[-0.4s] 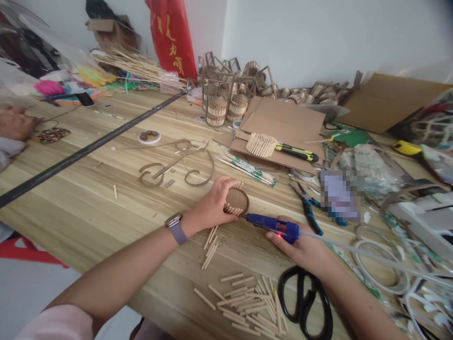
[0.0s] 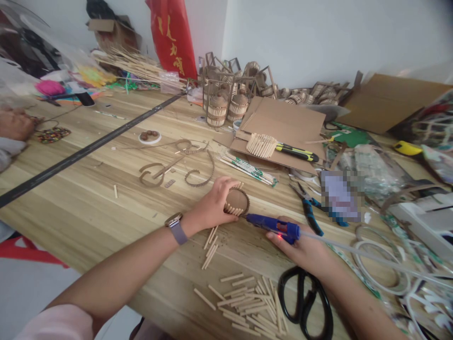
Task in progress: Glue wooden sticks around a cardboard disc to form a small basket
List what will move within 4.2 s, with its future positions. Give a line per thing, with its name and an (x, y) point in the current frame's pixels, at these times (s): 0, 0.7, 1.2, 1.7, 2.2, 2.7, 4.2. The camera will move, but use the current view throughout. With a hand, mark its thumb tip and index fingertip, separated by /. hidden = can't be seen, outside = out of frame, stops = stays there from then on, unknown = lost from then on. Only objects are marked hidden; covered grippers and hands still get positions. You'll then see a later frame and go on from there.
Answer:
blue hot glue gun: (278, 226) (279, 226) (275, 208) stops
short wooden stick: (205, 298) (205, 298) (205, 298) (206, 297) (208, 295) hidden (242, 222)
left hand: (235, 218)/(242, 185) (236, 219)/(243, 185) (237, 225)/(245, 189) (236, 224)/(244, 188) (236, 225)/(244, 188) (236, 225)/(244, 188) (239, 228)/(245, 190)
right hand: (267, 232)/(268, 230) (268, 230)/(271, 233) (273, 216)/(275, 225) (205, 314)/(203, 302) (215, 300)/(211, 292) (212, 295)/(206, 288) (247, 220)/(246, 229)

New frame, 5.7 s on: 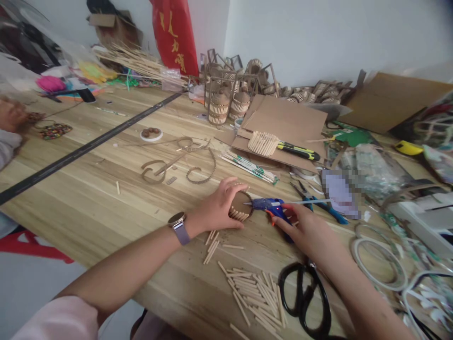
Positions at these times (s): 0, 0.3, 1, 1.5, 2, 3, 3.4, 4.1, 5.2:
blue hot glue gun: (273, 207) (275, 207) (293, 222) (290, 230) (286, 231) (285, 231) (285, 231) (285, 231) (282, 205)
left hand: (241, 229)/(248, 188) (239, 222)/(248, 188) (238, 220)/(248, 188) (236, 220)/(248, 188) (237, 221)/(248, 188) stops
right hand: (275, 217)/(279, 212) (277, 220)/(279, 225) (285, 233)/(280, 232) (275, 239)/(272, 238) (273, 239)/(270, 240) (273, 238)/(269, 241) (273, 238)/(268, 239) (274, 237)/(268, 238) (274, 234)/(270, 235)

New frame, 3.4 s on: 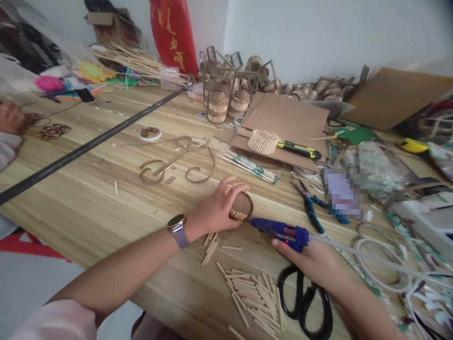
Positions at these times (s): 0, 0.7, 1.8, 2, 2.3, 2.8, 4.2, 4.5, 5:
blue hot glue gun: (285, 231) (285, 231) (282, 205) stops
short wooden stick: (231, 247) (231, 247) (231, 247) (231, 247) (240, 237) (252, 222) (248, 221) (247, 221) hidden
right hand: (272, 238)/(267, 239) (273, 238)/(268, 238) (274, 235)/(270, 236) (239, 256)/(236, 266) (235, 251)/(226, 251) (257, 224)/(254, 226) (250, 222)/(249, 227) (250, 222)/(248, 227) (283, 213)/(287, 220)

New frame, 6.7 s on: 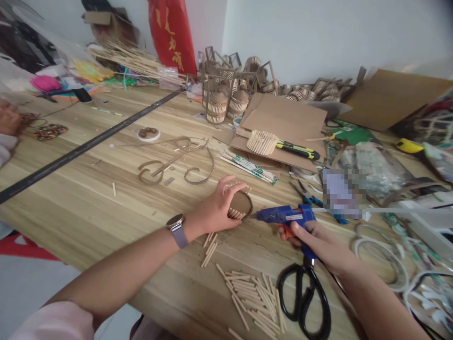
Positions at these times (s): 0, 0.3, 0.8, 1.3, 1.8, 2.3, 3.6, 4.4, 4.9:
blue hot glue gun: (292, 216) (291, 218) (285, 223) (282, 224) (282, 224) (282, 225) (281, 207) stops
right hand: (288, 222)/(282, 239) (284, 223)/(285, 240) (275, 230)/(277, 237) (274, 232)/(278, 241) (274, 232)/(279, 243) (274, 231)/(277, 241) (238, 262)/(239, 270) (212, 264)/(208, 268) (209, 266)/(206, 266)

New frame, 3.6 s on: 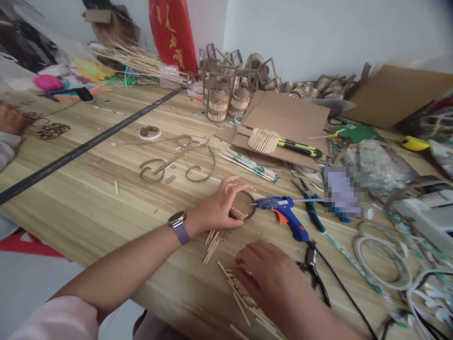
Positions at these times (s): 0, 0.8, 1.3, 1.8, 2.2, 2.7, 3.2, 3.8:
right hand: (239, 260)/(240, 267) (213, 261)/(209, 265) (210, 263)/(207, 263) (207, 268)/(207, 268) (247, 253)/(238, 261) (252, 219)/(254, 223) stops

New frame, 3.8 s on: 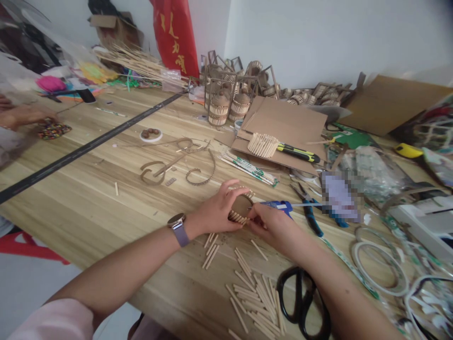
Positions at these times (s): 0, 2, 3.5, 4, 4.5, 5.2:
blue hot glue gun: (281, 206) (281, 206) (304, 226) (290, 234) (286, 234) (285, 234)

